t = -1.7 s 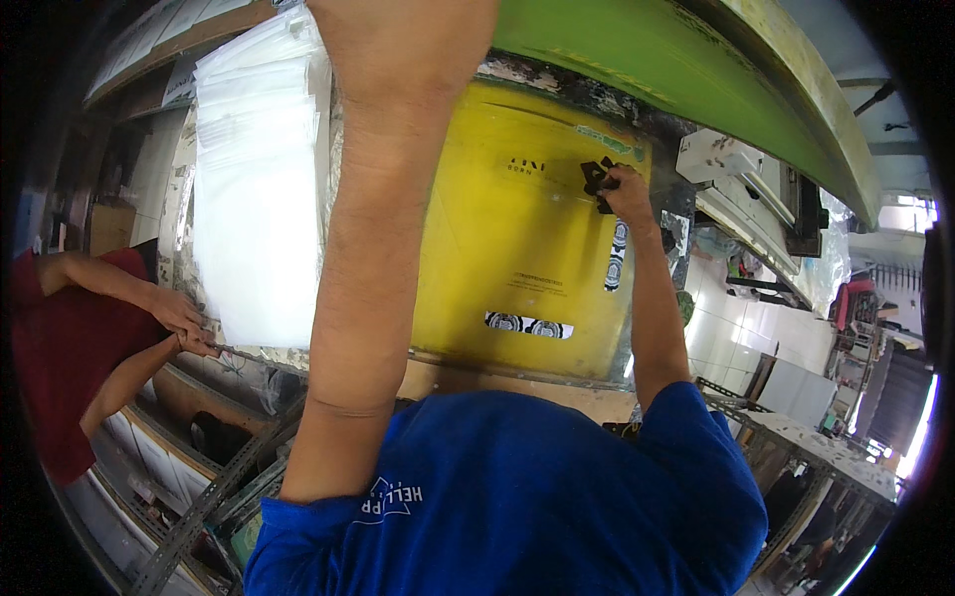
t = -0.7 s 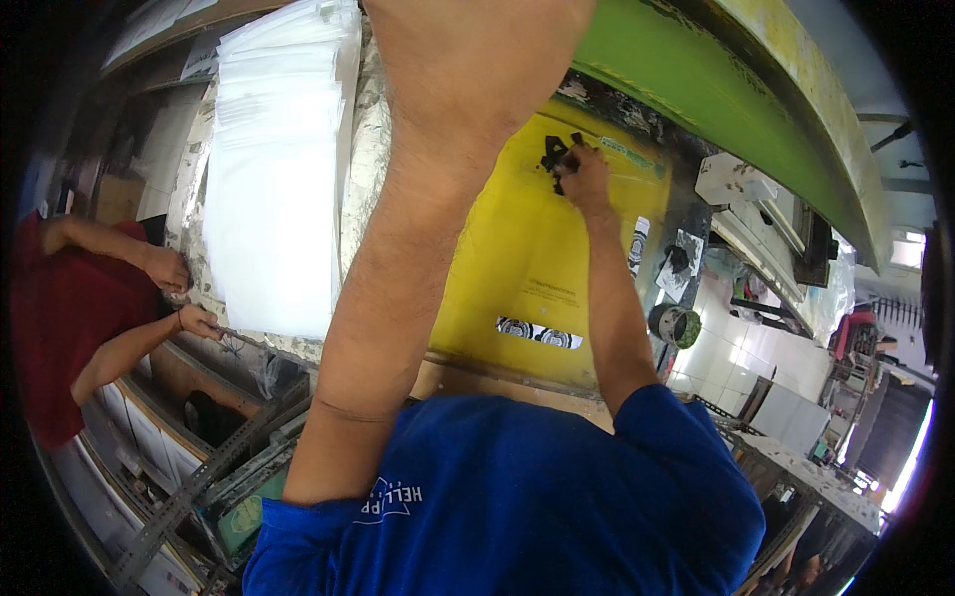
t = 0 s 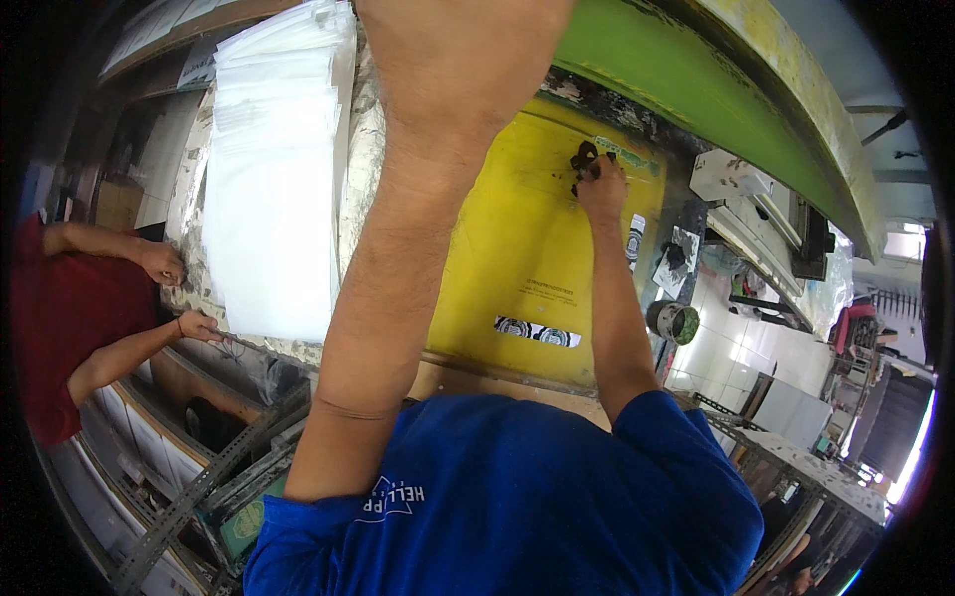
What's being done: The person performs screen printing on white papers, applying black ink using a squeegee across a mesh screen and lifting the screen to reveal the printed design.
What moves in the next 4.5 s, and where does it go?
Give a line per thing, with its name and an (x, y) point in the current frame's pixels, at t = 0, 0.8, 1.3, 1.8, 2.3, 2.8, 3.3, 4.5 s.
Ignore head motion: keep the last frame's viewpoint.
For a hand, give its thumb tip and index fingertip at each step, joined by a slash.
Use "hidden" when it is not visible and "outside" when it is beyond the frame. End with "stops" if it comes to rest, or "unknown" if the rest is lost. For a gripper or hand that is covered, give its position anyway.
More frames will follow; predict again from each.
black cloth rag: (588, 164) (504, 161) (622, 206) (500, 150) (590, 150) (615, 155) (503, 121) (472, 172)
green mesh printing screen with wooden frame: (709, 89) (739, 108) (750, 115) (741, 96) (732, 86) (738, 89) (736, 90) (739, 103)
right hand: (580, 176)/(587, 165) (508, 176)/(514, 168) (623, 215)/(627, 207) (508, 164)/(510, 155) (578, 157)/(586, 153) (605, 166)/(615, 159) (515, 130)/(522, 120) (481, 184)/(483, 176)

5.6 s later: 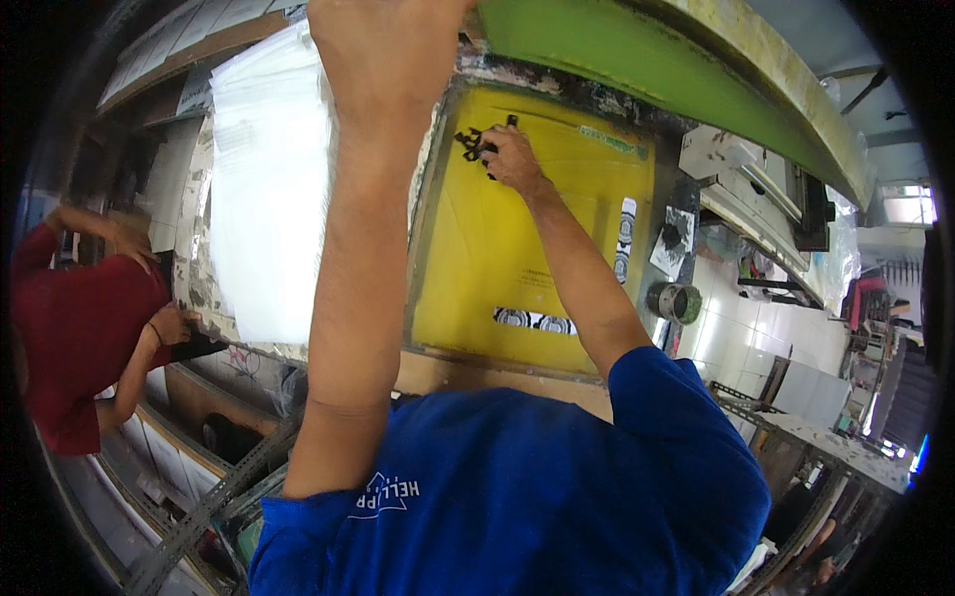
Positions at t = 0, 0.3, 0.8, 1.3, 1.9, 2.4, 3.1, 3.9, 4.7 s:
black cloth rag: (479, 145) (565, 242) (524, 261) (551, 263) (565, 255) (567, 265) (585, 277) (567, 285) (595, 281)
green mesh printing screen with wooden frame: (679, 63) (680, 91) (691, 114) (674, 112) (706, 157) (730, 162) (722, 161) (700, 181) (692, 182)
left hand: outside outside outside outside (487, 4)/outside (471, 11)/(452, 29) (464, 9)/(454, 18) (464, 32)/(452, 26) (474, 37)/(463, 29)
right hand: (488, 159)/(487, 147) (567, 249)/(569, 239) (535, 272)/(535, 265) (556, 275)/(556, 266) (562, 269)/(565, 260) (563, 275)/(565, 268) (593, 264)/(589, 260) (576, 290)/(573, 280) (603, 293)/(601, 276)

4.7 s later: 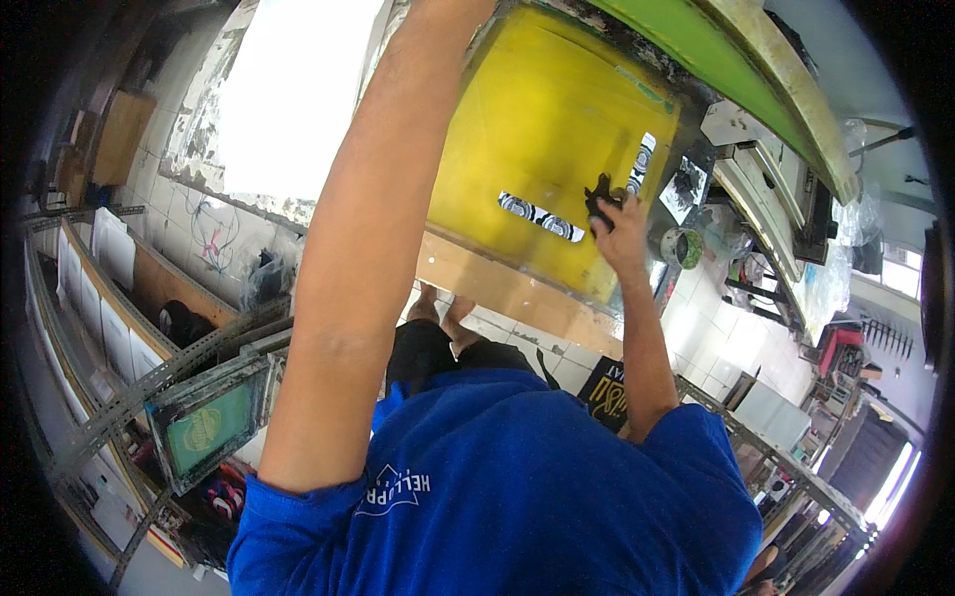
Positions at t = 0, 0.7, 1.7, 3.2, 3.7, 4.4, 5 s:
black cloth rag: (603, 203) (573, 181) (514, 160) (589, 139) (526, 147) (510, 159) (529, 114)
green mesh printing screen with wooden frame: (728, 63) (729, 68) (728, 75) (748, 66) (744, 56) (732, 53) (734, 61)
right hand: (608, 217)/(610, 198) (571, 193)/(575, 184) (519, 173)/(518, 163) (592, 144)/(602, 133) (536, 158)/(536, 133) (519, 165)/(522, 154) (525, 133)/(531, 125)

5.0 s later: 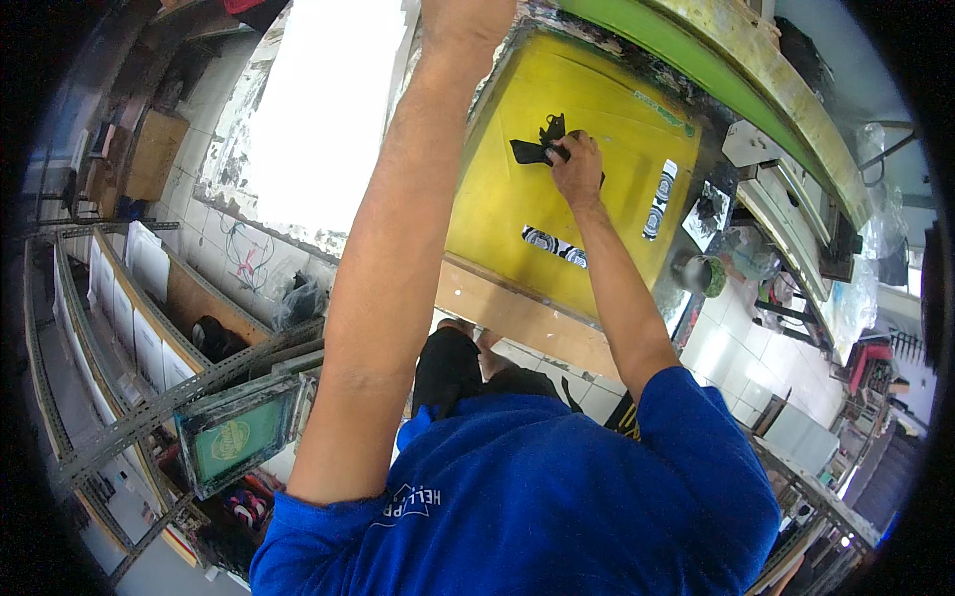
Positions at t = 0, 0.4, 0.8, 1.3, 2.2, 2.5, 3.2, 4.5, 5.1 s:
black cloth rag: (546, 146) (545, 140) (551, 144) (545, 208) (616, 158) (549, 173) (527, 169) (639, 323) (639, 323)
green mesh printing screen with wooden frame: (731, 82) (721, 58) (722, 45) (703, 28) (701, 15) (718, 33) (714, 27) (669, 100) (660, 68)
left hand: outside outside outside outside outside outside outside (558, 63)/(501, 5) (462, 141)/(447, 137)
right hand: (543, 165)/(548, 157) (543, 161)/(548, 151) (554, 164)/(557, 153) (557, 213)/(557, 200) (614, 173)/(621, 168) (561, 186)/(566, 178) (534, 184)/(540, 174) (721, 179)/(786, 173) (735, 153)/(789, 141)

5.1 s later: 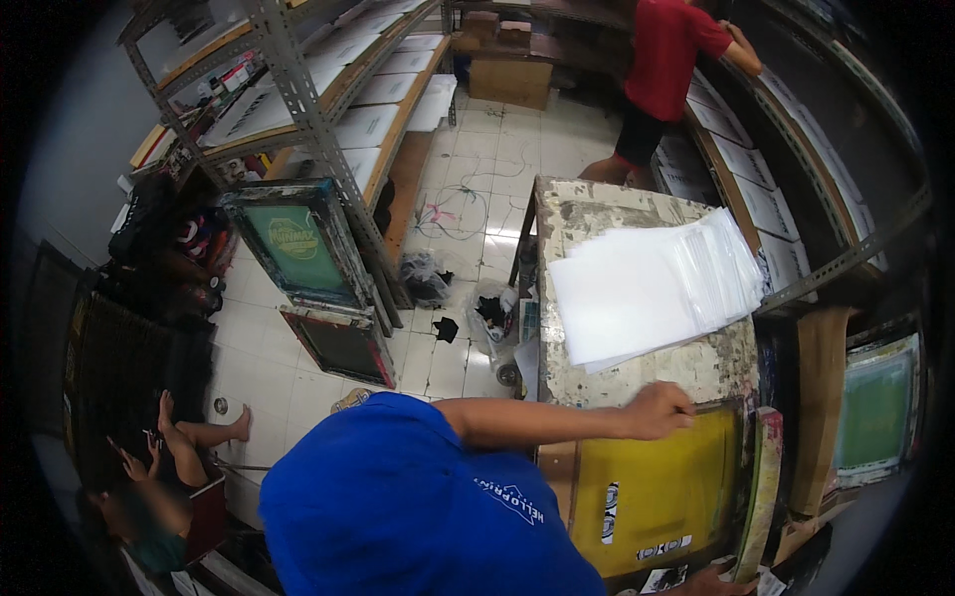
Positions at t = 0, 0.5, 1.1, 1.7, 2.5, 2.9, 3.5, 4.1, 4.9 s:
green mesh printing screen with wooden frame: (758, 499) (764, 503) (770, 496) (770, 479) (770, 488) (770, 489) (761, 517) (791, 489) (783, 503)
white sheet printed with TRNOVR logo: (358, 165) (358, 165) (358, 165) (358, 165) (350, 164) (351, 163) (443, 79) (753, 336) (645, 456)
left hand: (686, 430)/(682, 418) (444, 301)/(469, 299) (473, 201)/(467, 203) (406, 168)/(394, 163) (373, 195)/(365, 184) (372, 188)/(365, 177) (451, 101)/(465, 82) (717, 365)/(756, 379) (614, 467)/(659, 439)
right hand: (733, 563)/(759, 579) (748, 561)/(773, 570) (758, 551)/(780, 575) (749, 567)/(771, 584) (751, 592)/outside outside outside (772, 578)/(803, 579) (766, 572)/(799, 575)

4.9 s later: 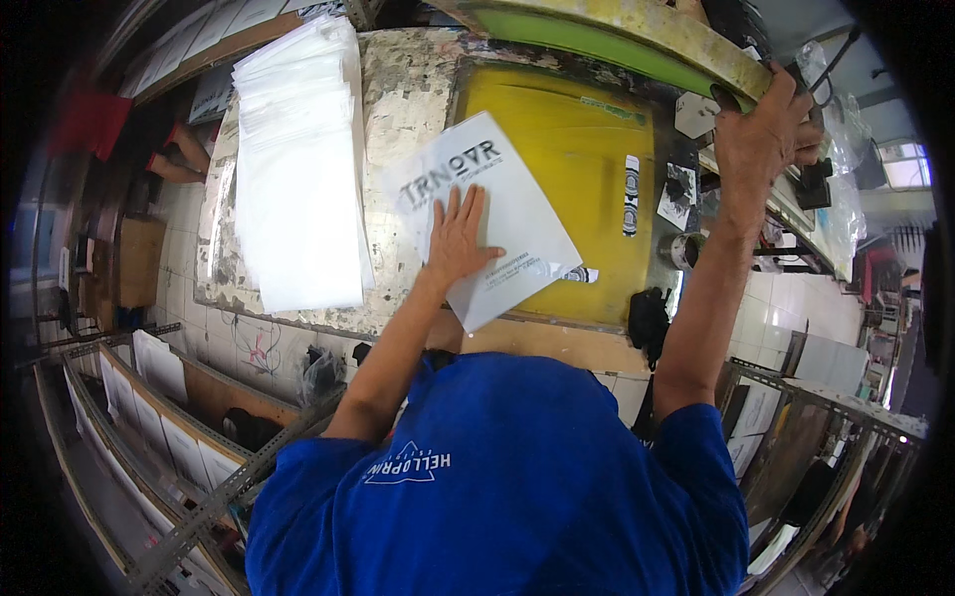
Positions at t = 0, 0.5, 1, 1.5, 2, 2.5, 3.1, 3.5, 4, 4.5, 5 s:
green mesh printing screen with wooden frame: (627, 45) (584, 102) (577, 148) (567, 163) (564, 166) (565, 167) (568, 156) (567, 160) (563, 163) stops
white sheet printed with TRNOVR logo: (489, 221) (495, 211) (484, 260) (439, 144) (434, 155) (435, 153) (429, 146) (430, 148) (428, 157) stops
left hand: (502, 250)/(478, 188) (443, 216)/(427, 171) (452, 185)/(448, 142) (431, 179)/(432, 134) (432, 169)/(424, 132) (421, 202)/(411, 186) (413, 213)/(397, 209) (408, 212)/(403, 211) (407, 213)/(394, 201) stops
right hand: (733, 101)/(771, 62) (690, 174)/(743, 144) (652, 264)/(669, 227) (621, 291)/(631, 255) (608, 297)/(614, 266) (604, 301)/(611, 267) (630, 285)/(637, 251) (624, 290)/(631, 258) (610, 297)/(618, 261) (607, 298)/(612, 263) (602, 297)/(609, 265)

